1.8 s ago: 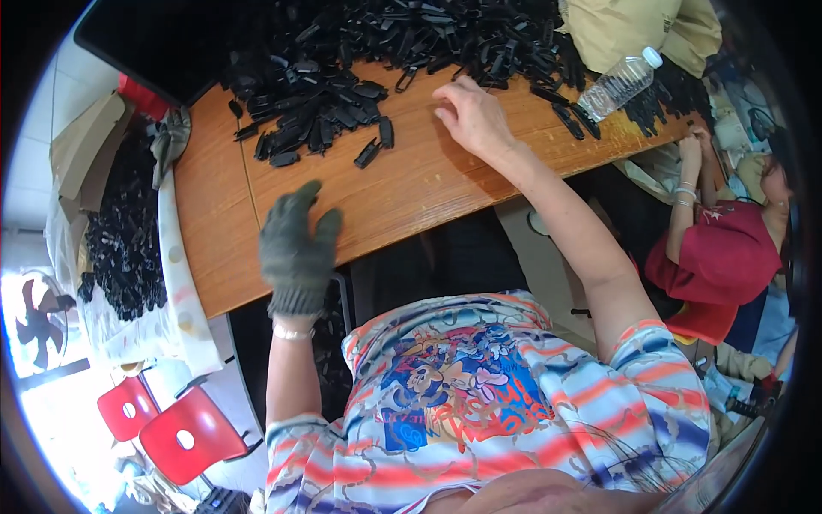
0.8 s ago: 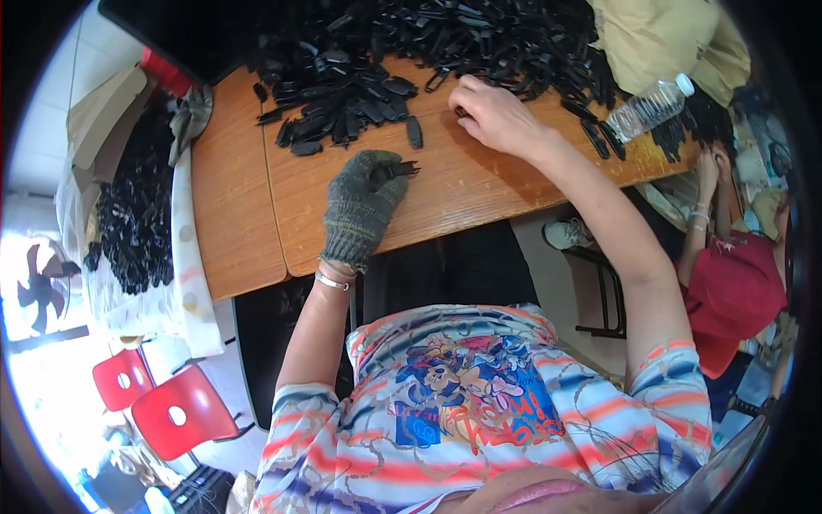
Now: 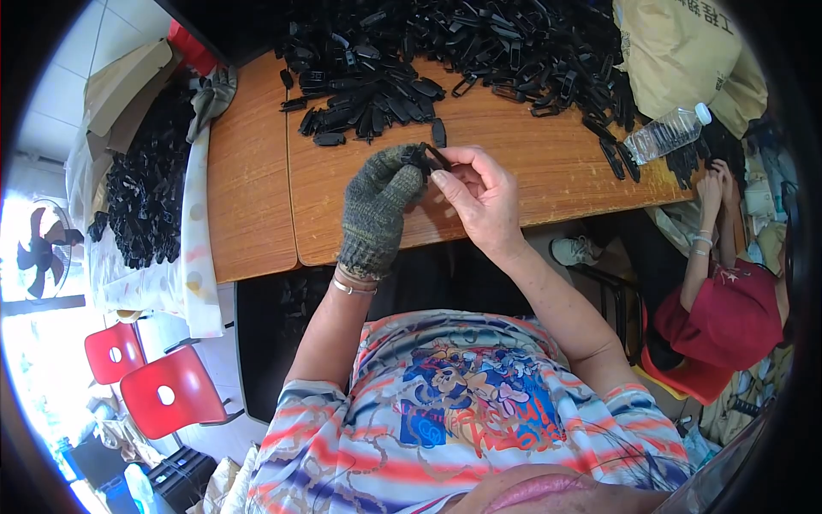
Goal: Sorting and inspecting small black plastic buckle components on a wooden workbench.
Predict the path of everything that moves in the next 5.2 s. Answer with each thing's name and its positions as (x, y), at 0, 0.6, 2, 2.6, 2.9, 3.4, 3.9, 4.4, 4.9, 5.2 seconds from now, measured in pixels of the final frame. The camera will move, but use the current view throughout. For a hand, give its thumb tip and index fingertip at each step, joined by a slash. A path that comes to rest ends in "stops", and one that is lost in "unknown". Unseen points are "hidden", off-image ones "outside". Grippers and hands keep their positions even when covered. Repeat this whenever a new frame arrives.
black plastic buckle loop: (438, 157) (435, 177) hidden hidden hidden hidden hidden hidden hidden hidden
black plastic buckle body: (438, 132) (438, 132) (438, 132) (438, 132) (430, 132) (414, 141) (411, 145) (419, 152) (421, 184) hidden
black plastic buckle loop: (464, 86) (464, 86) (461, 105) (475, 114) (476, 115) (473, 132) (429, 146) (430, 155) hidden hidden
left hand: (412, 171)/(414, 156) (425, 181)/(424, 160) (432, 136)/(414, 128) (436, 142)/(420, 133) (428, 140)/(418, 129) (409, 145)/(407, 133) (404, 153)/(408, 140) (412, 159)/(415, 144) (399, 168)/(411, 167) (312, 211)/(328, 228)
right hand: (432, 178)/(436, 159) (430, 191)/(434, 171) (472, 106)/(473, 102) (476, 111)/(480, 107) (482, 113)/(489, 114) (471, 139)/(476, 129) (425, 157)/(426, 139) (426, 165)/(430, 146) (397, 202)/(407, 159) (380, 244)/(377, 200)

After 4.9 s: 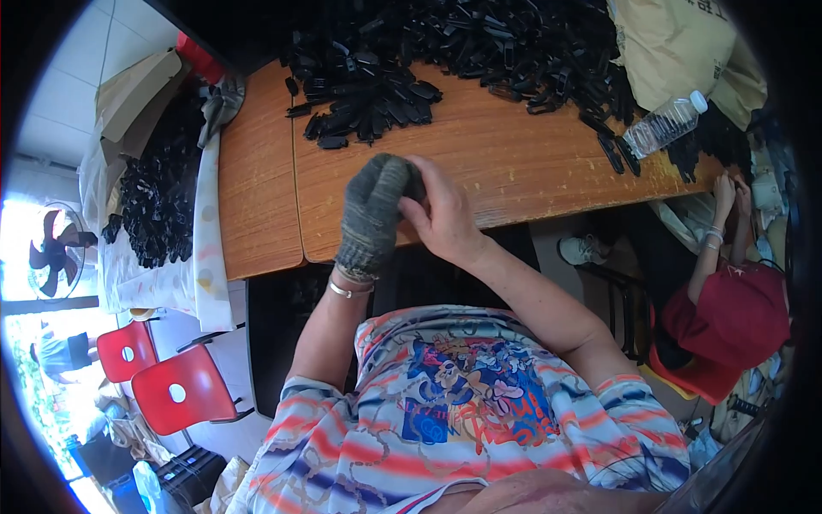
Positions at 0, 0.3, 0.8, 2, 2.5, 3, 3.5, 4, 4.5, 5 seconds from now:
black plastic buckle body: hidden hidden hidden (377, 158) (382, 172) (384, 199) hidden hidden hidden hidden
black plastic buckle loop: hidden hidden hidden (393, 157) (393, 177) hidden hidden hidden hidden hidden
black plastic buckle body: hidden hidden hidden (343, 137) (343, 137) (343, 137) (343, 137) (349, 146) (355, 154) (364, 156)
left hand: (394, 169)/(406, 168) (315, 213)/(331, 229) (254, 253)/(253, 244) (379, 175)/(377, 155) (382, 185)/(378, 161) (368, 189)/(383, 191) (271, 249)/(271, 239) (349, 140)/(342, 138) (352, 163)/(342, 161) (363, 162)/(357, 152)
right hand: (395, 203)/(403, 161) (380, 243)/(376, 201) (545, 103)/(535, 85) (395, 170)/(394, 152) (390, 189)/(390, 173) (377, 220)/(375, 180) (453, 133)/(454, 120) (453, 140)/(460, 129) (456, 134)/(457, 122) (441, 149)/(431, 144)

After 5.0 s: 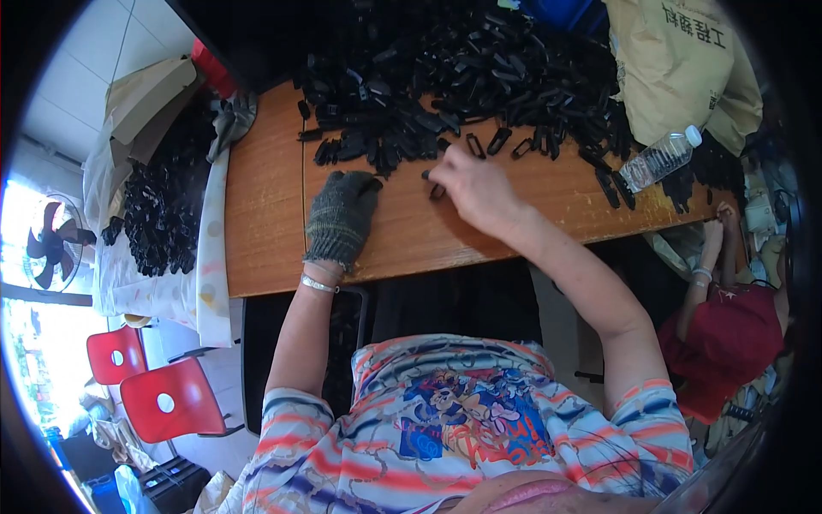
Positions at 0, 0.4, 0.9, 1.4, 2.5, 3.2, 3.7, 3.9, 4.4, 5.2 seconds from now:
black plastic buckle body: (375, 184) (384, 179) (419, 178) (415, 181) (412, 218) hidden hidden hidden hidden hidden
black plastic buckle loop: (438, 191) (436, 174) (432, 166) (425, 174) hidden hidden hidden hidden hidden hidden
black plastic buckle body: hidden hidden hidden hidden hidden hidden (386, 184) (377, 184) (384, 174) (403, 187)
black plastic buckle loop: hidden hidden hidden hidden (436, 167) (429, 170) (444, 185) (443, 194) (430, 184) (420, 191)
left hand: (374, 189)/(367, 179) (382, 188)/(376, 177) (414, 186)/(423, 177) (413, 192)/(420, 184) (405, 204)/(413, 212) (374, 158)/(378, 145) (377, 187)/(375, 177) (373, 193)/(370, 179) (381, 187)/(382, 171) (401, 198)/(400, 180)
right hand: (449, 181)/(439, 176) (446, 184)/(439, 175) (439, 161)/(425, 140) (428, 180)/(425, 170) (400, 237)/(415, 208) (437, 169)/(432, 159) (441, 185)/(443, 174) (444, 191)/(442, 176) (434, 194)/(436, 178) (416, 205)/(422, 189)

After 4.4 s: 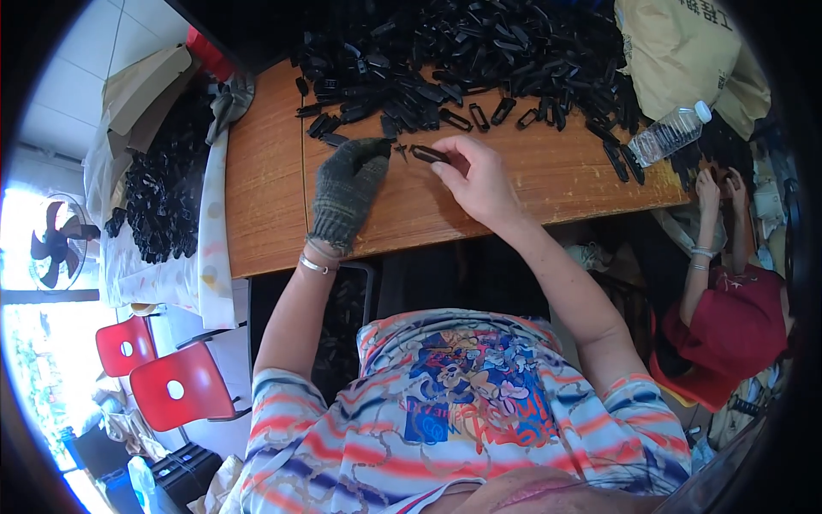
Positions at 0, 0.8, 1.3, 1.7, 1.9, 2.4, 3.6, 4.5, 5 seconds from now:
black plastic buckle body: (383, 146) (403, 159) (420, 179) (393, 209) (346, 249) hidden hidden hidden hidden
black plastic buckle loop: (430, 154) (419, 161) (427, 176) hidden hidden hidden hidden hidden hidden
black plastic buckle body: hidden (343, 159) (343, 159) (343, 159) (343, 159) (343, 159) (346, 151) (376, 170) (397, 163)
black plastic buckle loop: (455, 120) (455, 120) (455, 120) (455, 120) (455, 120) (455, 120) hidden (453, 157) (413, 160)
left hand: (380, 160)/(381, 144) (401, 169)/(399, 152) (413, 182)/(415, 169) (381, 196)/(393, 206) (314, 223)/(343, 241) (289, 286)/(309, 295) (334, 173)/(351, 159) (377, 184)/(370, 161) (393, 174)/(396, 162)
right hand: (435, 165)/(436, 149) (417, 177)/(421, 160) (419, 192)/(432, 163) (377, 231)/(390, 204) (375, 214)/(382, 177) (401, 146)/(412, 133) (444, 125)/(443, 107) (459, 163)/(469, 153) (415, 171)/(419, 159)

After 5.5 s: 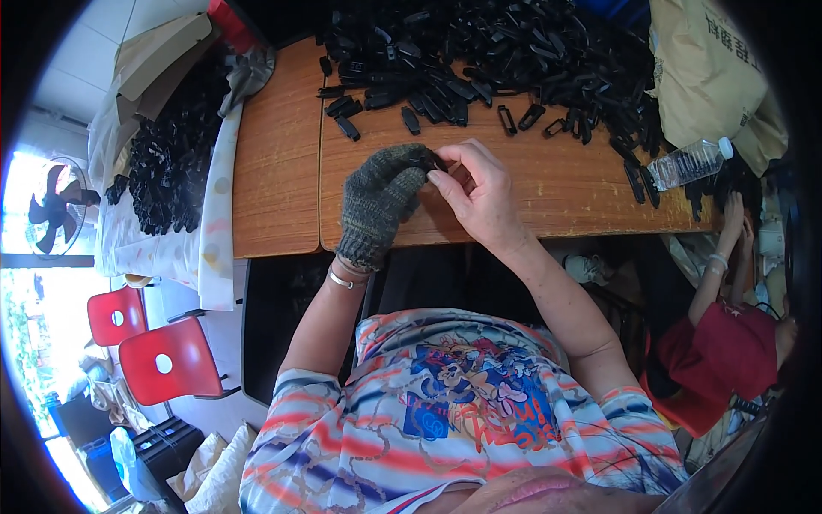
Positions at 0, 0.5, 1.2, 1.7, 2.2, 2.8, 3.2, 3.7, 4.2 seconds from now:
black plastic buckle body: (425, 161) (426, 163) (432, 191) hidden hidden hidden hidden hidden hidden
black plastic buckle body: (348, 128) (348, 128) (348, 128) (348, 128) (351, 138) (418, 142) (434, 148) (424, 159) hidden
black plastic buckle loop: (506, 120) (506, 120) (506, 120) (505, 118) (488, 131) (490, 148) (451, 149) (436, 166) hidden
left hand: (416, 170)/(418, 154) (421, 176)/(419, 152) (428, 180)/(436, 182) (341, 165)/(334, 153) (350, 142)/(342, 132) (416, 157)/(416, 145) (430, 161)/(429, 144) (418, 170)/(418, 152) (411, 170)/(421, 167)
right hand: (433, 176)/(439, 158) (431, 180)/(436, 162) (407, 205)/(423, 166) (506, 126)/(520, 108) (497, 138)/(494, 125) (495, 147)/(503, 141) (449, 164)/(456, 148) (432, 177)/(437, 160) (402, 198)/(414, 171)

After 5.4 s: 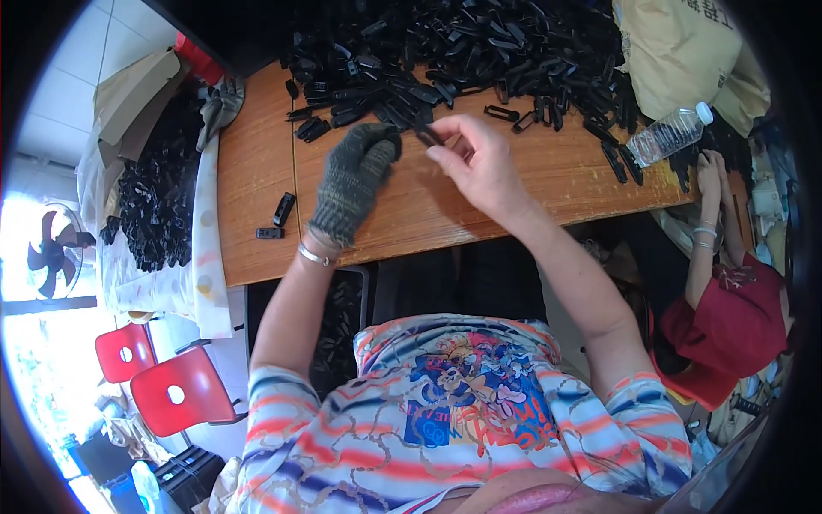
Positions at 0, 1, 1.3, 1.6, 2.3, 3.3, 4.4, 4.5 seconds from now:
black plastic buckle body: (392, 139) (405, 159) (373, 163) (347, 167) (296, 178) stops
black plastic buckle loop: (428, 135) (415, 168) hidden hidden hidden hidden hidden hidden
black plastic buckle loop: hidden hidden hidden hidden (410, 114) (458, 167) (397, 163) (396, 165)
left hand: (391, 145)/(395, 136) (408, 167)/(407, 143) (395, 177)/(405, 176) (352, 186)/(346, 173) (394, 135)/(391, 121) (370, 155)/(361, 145) (383, 174)/(380, 153) (383, 174)/(380, 153)
right hand: (432, 151)/(433, 130) (409, 179)/(418, 149) (387, 207)/(390, 164) (391, 192)/(393, 164) (421, 115)/(424, 112) (465, 169)/(471, 162) (394, 178)/(397, 160) (393, 179)/(397, 161)

